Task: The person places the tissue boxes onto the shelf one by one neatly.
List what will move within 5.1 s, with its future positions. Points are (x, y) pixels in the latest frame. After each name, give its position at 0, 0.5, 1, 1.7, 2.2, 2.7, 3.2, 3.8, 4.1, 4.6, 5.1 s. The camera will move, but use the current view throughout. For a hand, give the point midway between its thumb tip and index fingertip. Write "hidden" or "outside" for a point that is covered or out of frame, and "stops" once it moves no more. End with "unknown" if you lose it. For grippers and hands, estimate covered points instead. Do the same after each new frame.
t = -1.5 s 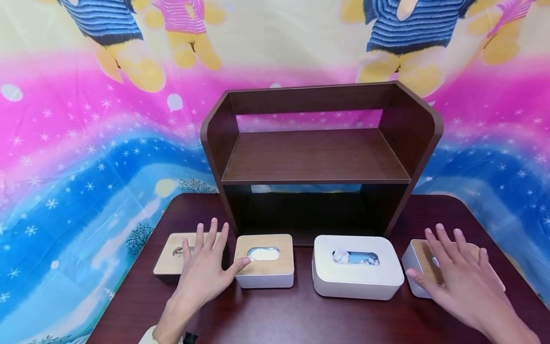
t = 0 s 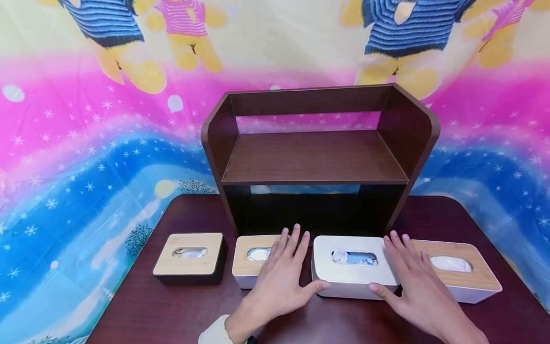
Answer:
all-white rounded tissue box: (355, 266) (355, 266) (355, 266) (356, 265) (355, 265) (354, 258) (350, 241) (346, 229) (342, 224) stops
left hand: (322, 258) (338, 264) (333, 262) (324, 264) (326, 267) (326, 261) (320, 242) (317, 231) (317, 227) stops
right hand: (377, 261) (372, 268) (379, 264) (394, 271) (394, 273) (394, 266) (389, 246) (383, 234) (378, 228) stops

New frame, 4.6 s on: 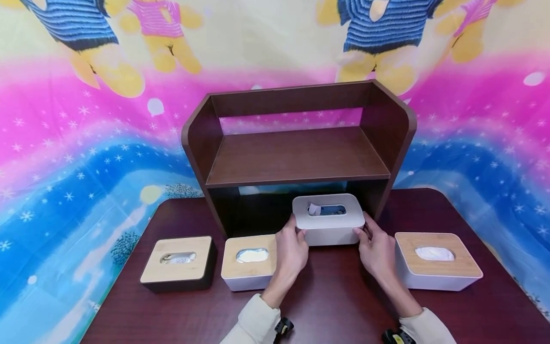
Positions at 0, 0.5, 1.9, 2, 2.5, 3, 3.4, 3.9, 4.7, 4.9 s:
left hand: (307, 225) (307, 224) (283, 222) (279, 224) (256, 230) (242, 236) (231, 254) (233, 262) (228, 269) (229, 269)
right hand: (364, 220) (365, 220) (345, 229) (342, 230) (332, 237) (327, 242) (308, 253) (287, 259) (277, 262) (278, 261)

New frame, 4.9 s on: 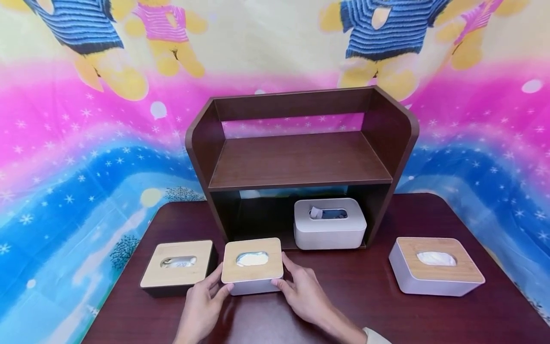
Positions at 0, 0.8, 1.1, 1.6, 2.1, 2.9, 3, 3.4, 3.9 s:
small white tissue box with wooden lid: (253, 266) (260, 251) (261, 241) (262, 230) (261, 224) stops
left hand: (230, 274) (238, 259) (239, 249) (240, 236) (240, 230) stops
right hand: (279, 265) (287, 253) (288, 243) (288, 232) (285, 226) (285, 224) (285, 224) (285, 225) (281, 236)

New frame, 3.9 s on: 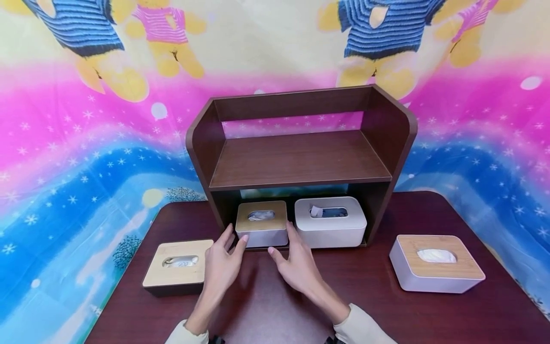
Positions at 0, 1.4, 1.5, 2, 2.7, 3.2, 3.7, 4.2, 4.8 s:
black tissue box with wooden lid: (180, 268) (180, 268) (180, 268) (180, 268) (182, 267) (188, 271) (199, 274) (215, 273) (247, 263)
left hand: (241, 231) (176, 248) (170, 249) (154, 254) (156, 265) (167, 281) (173, 285) (188, 284) (221, 272)
right hand: (282, 235) (242, 263) (238, 265) (220, 270) (210, 272) (217, 271) (229, 274) (247, 274) (279, 267)

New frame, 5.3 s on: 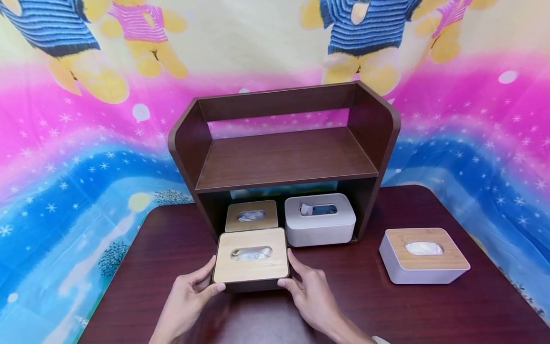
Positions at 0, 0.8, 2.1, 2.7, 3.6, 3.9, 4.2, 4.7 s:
black tissue box with wooden lid: (252, 260) (250, 254) (243, 226) (239, 213) (232, 180) (235, 169) (236, 157) (239, 152)
left hand: (225, 271) (222, 266) (209, 238) (201, 221) (192, 187) (195, 173) (199, 163) (203, 155)
right hand: (284, 264) (286, 259) (282, 230) (281, 216) (277, 181) (277, 164) (277, 152) (277, 145)

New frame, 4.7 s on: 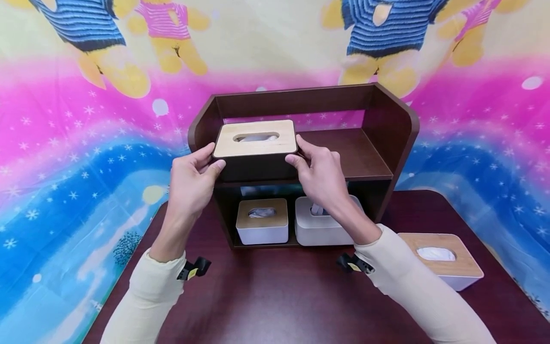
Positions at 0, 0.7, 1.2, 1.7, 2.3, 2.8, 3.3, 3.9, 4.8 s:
left hand: (221, 151) (222, 150) (222, 153) (223, 175) (255, 215) (275, 233) (302, 243) (340, 248) (404, 262)
right hand: (294, 144) (291, 147) (292, 152) (306, 179) (319, 223) (328, 239) (357, 242) (395, 243) (467, 245)

